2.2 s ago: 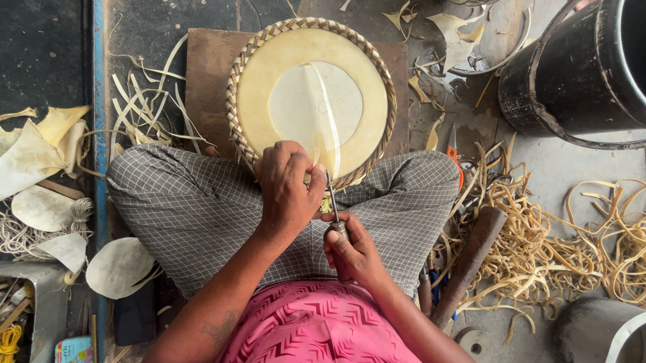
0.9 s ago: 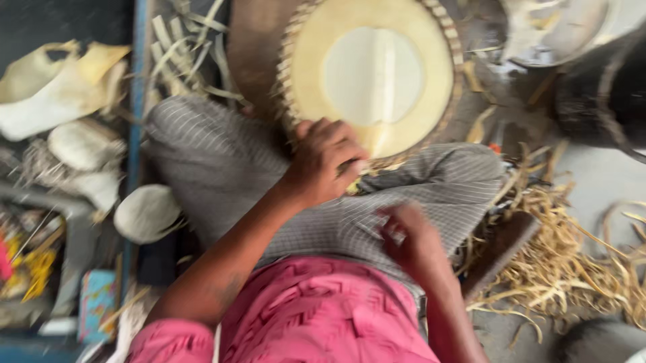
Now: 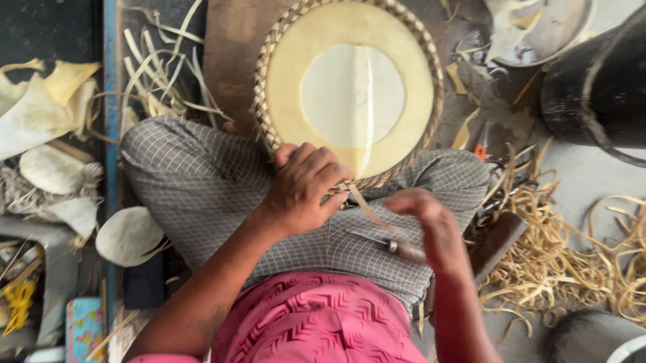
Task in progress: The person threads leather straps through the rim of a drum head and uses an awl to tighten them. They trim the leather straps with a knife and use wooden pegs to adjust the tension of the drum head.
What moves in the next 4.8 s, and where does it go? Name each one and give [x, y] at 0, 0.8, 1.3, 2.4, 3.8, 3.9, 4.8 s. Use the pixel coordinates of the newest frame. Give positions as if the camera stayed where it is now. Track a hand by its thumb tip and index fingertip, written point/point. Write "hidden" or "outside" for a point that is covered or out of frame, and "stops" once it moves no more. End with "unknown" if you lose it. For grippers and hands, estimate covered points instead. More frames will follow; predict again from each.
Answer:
drum with braided rim and cream head: [349, 93] [363, 84] [349, 92] [334, 83] [340, 97] [340, 97] [351, 96]
wooden-handled awl: [398, 247] [398, 247] [415, 246] [377, 205] [365, 256] [365, 256] [353, 230]
longer pale leather strap: [365, 111] [365, 111] [365, 111] [365, 111] [384, 195] [374, 193] [354, 151]
shorter pale leather strap: [369, 212] [367, 190] [354, 211] stops
left hand: [344, 197]/[348, 177] [360, 183]/[356, 171] [348, 196]/[345, 178] [344, 179]/[339, 166] [358, 201]/[351, 197] [373, 228]/[363, 219] [345, 167]/[334, 167]
right hand: [425, 207]/[397, 213] [387, 194]/[379, 205] [412, 274]/[414, 243] [388, 242]/[392, 209] [390, 234]/[385, 223] [387, 230]/[384, 216] [337, 261]/[357, 215]

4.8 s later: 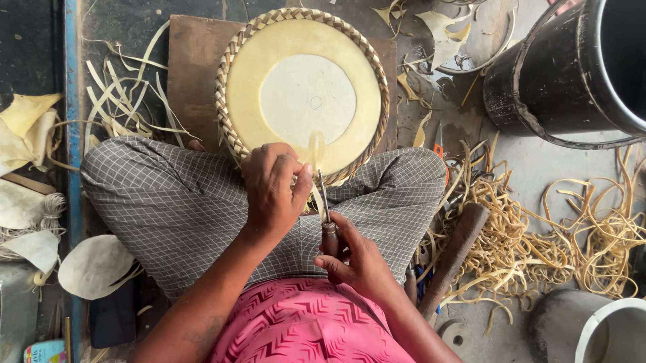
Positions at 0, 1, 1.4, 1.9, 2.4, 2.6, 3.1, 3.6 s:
drum with braided rim and cream head: [304, 99] [302, 95] [317, 93] [300, 118] [326, 110] [329, 111] [330, 114] [336, 76]
wooden-handled awl: [329, 230] [324, 225] [357, 263] [361, 266] [361, 266] [361, 266] [361, 266] [370, 229]
longer pale leather strap: [316, 151] [318, 151] [328, 156] [333, 208] [350, 241] [336, 207] [343, 239] [373, 21]
shorter pale leather strap: [319, 205] [319, 205] [319, 205] [319, 205] [319, 205] [319, 205] [319, 205] [344, 2]
left hand: [310, 169]/[298, 169] [318, 177]/[311, 174] [316, 181]/[315, 175] [275, 200]/[276, 188] [321, 205]/[323, 185] [317, 204]/[326, 191] [319, 194]/[319, 190] [352, 100]/[329, 99]
right hand: [316, 262]/[331, 215] [323, 249]/[330, 212] [360, 274]/[356, 251] [337, 240]/[350, 248] [371, 212]/[357, 209] [338, 211]/[333, 220] [399, 245]/[383, 243] [378, 258]/[374, 232]

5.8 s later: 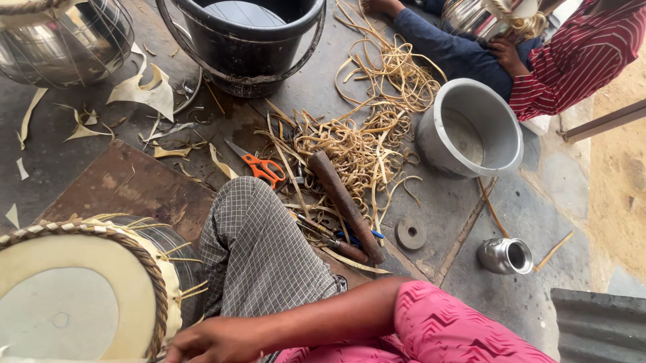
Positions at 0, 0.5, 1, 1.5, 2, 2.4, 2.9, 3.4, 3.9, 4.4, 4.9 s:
drum with braided rim and cream head: hidden hidden hidden [37, 321] [51, 316] [55, 311] [74, 324] [60, 316] [44, 307] [47, 311] [45, 316]
wooden-handled awl: hidden [168, 353] [165, 356] [160, 358] [160, 358] [171, 351] [185, 355] [197, 358] [165, 325] [266, 336] [268, 335]
shorter pale leather strap: hidden hidden hidden outside outside outside outside outside [157, 351] [170, 324] [166, 315]
right hand: outside outside outside [220, 315]/[200, 317] [211, 330]/[186, 337] [176, 340]/[156, 337] outside/[176, 351] outside/[195, 349] [183, 347]/[149, 327] [262, 344]/[250, 334] [186, 330]/[192, 318]

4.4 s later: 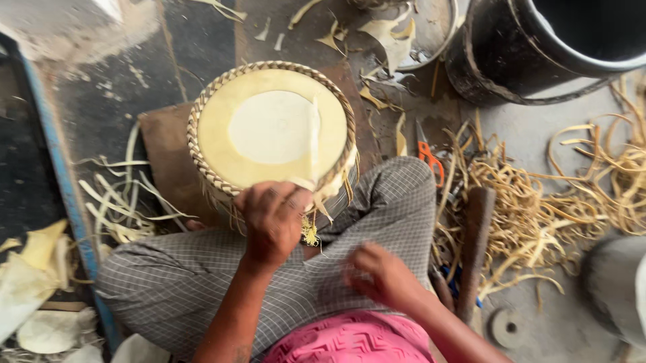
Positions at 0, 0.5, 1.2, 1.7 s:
wooden-handled awl: [355, 274] [356, 275] [356, 275] [364, 223]
shorter pale leather strap: [322, 207] [324, 199] [320, 225] [318, 188]
left hand: [299, 197]/[306, 191] [308, 201]/[293, 180] [308, 197]/[297, 176] [303, 163]/[280, 148]
right hand: [351, 277]/[350, 262] [321, 220]/[330, 215] [338, 265]/[342, 252] [366, 242]/[364, 209]

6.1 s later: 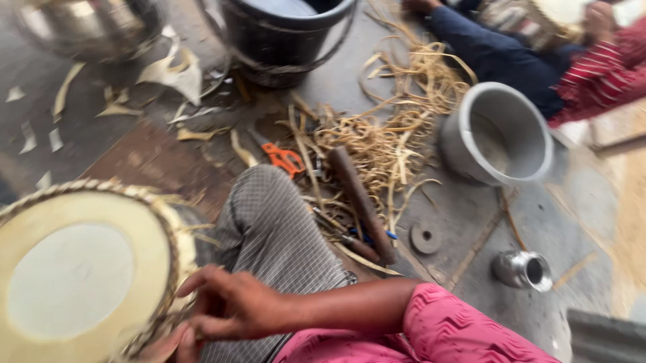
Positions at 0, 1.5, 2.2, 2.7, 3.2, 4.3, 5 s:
drum with braided rim and cream head: [81, 277] [121, 241] [112, 216] [126, 226] [117, 241] [119, 247] [116, 252]
wooden-handled awl: hidden [225, 289] [217, 265] [324, 273] [269, 306] [292, 275] [94, 261]
longer pale leather strap: hidden [153, 307] [177, 280] [193, 263] hidden hidden hidden
left hand: [143, 320]/[134, 326] [190, 284]/[180, 286] [149, 232]/[147, 233] [192, 263]/[193, 267] [189, 292]/[167, 277] [177, 318]/[157, 303] [136, 304]/[118, 291]
right hand: [200, 324]/[188, 292] [239, 297]/[229, 276] [229, 283]/[212, 252] [307, 291]/[311, 276] [203, 286]/[208, 271] [296, 287]/[275, 266] [64, 239]/[72, 206]

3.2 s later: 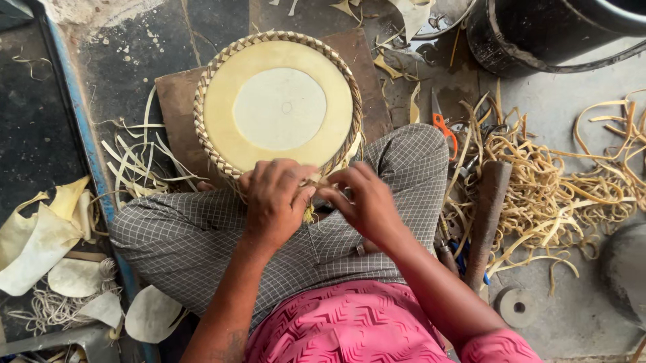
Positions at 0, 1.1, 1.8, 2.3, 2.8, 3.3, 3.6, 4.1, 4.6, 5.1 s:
wooden-handled awl: [365, 248] [405, 238] [289, 119] [266, 138] [284, 151] stops
longer pale leather strap: hidden hidden hidden hidden [304, 216] [304, 242] [302, 240] [306, 238] [303, 233] [303, 231]
left hand: [313, 190]/[309, 168] [301, 205]/[297, 183] [276, 173]/[271, 154] [261, 172]/[255, 160] [295, 219]/[296, 219] [297, 227]/[300, 235] [296, 227]/[304, 229] [326, 238]/[325, 232] [305, 224]/[310, 220] [303, 215]/[303, 219]
right hand: [325, 194]/[334, 184] [410, 252]/[402, 221] [288, 87]/[308, 63] [261, 135]/[257, 115] [313, 233]/[313, 223] [326, 246]/[325, 249] [328, 234]/[325, 229] [324, 230]/[329, 235] [268, 154]/[273, 129] [252, 124]/[250, 115]

